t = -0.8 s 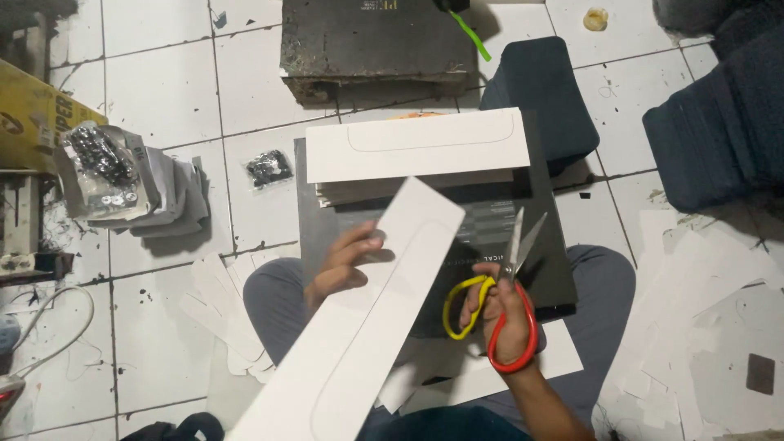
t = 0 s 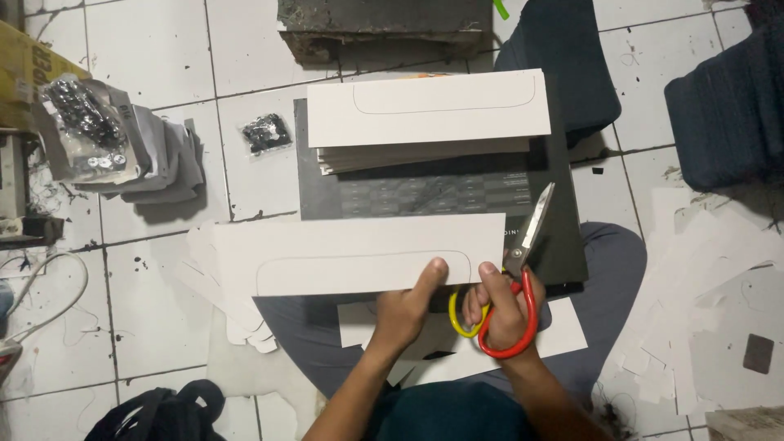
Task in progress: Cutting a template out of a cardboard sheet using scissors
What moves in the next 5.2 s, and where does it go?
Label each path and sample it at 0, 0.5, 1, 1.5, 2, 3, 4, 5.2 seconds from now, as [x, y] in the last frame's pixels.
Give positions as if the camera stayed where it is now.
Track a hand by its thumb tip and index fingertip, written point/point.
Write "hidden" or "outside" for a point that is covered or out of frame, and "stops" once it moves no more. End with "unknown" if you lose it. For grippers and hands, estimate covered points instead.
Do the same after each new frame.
white cardboard sheet with traced outline: [361, 255] [333, 256] [332, 268] [331, 267] [320, 263] [307, 196] [332, 188] [357, 165]
red and yellow handled scissors: [510, 279] [467, 306] [467, 304] [467, 300] [463, 302] [447, 313] [460, 301] [452, 312]
left hand: [437, 266]/[441, 304] [424, 252]/[434, 276] [423, 261]/[433, 267] [422, 260]/[437, 282] [427, 279]/[427, 259] [404, 247]/[396, 279] [421, 259]/[418, 276] [409, 259]/[393, 286]
right hand: [486, 271]/[483, 265] [449, 304]/[436, 289] [449, 301]/[437, 291] [454, 302]/[442, 305] [452, 305]/[439, 313] [439, 306]/[419, 316] [448, 296]/[436, 309] [442, 305]/[427, 319]

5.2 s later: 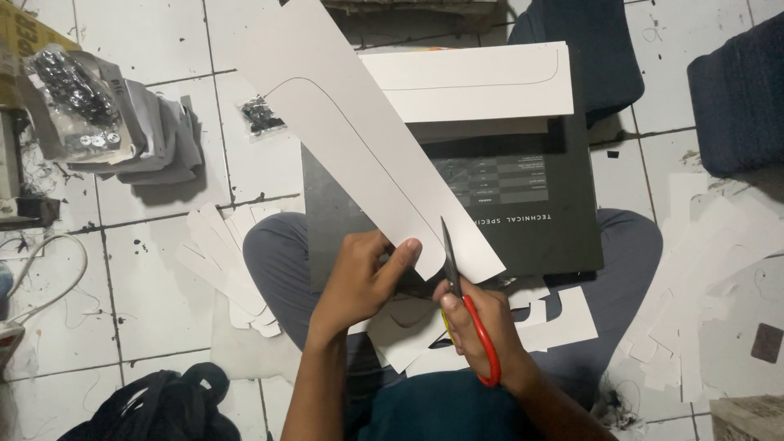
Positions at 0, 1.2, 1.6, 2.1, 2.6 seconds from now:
white cardboard sheet with traced outline: [365, 145] [376, 146] [372, 151] [383, 150] [384, 134]
red and yellow handled scissors: [461, 300] [454, 305] [453, 305] [451, 303] [439, 321]
left hand: [418, 246]/[401, 272] [405, 255]/[387, 277] [404, 258]/[384, 277] [405, 250]/[392, 271] [388, 214]/[379, 237]
right hand: [450, 294]/[434, 307] [443, 303]/[432, 322] [442, 306]/[438, 331] [439, 305]/[432, 322] [452, 312]/[406, 312]

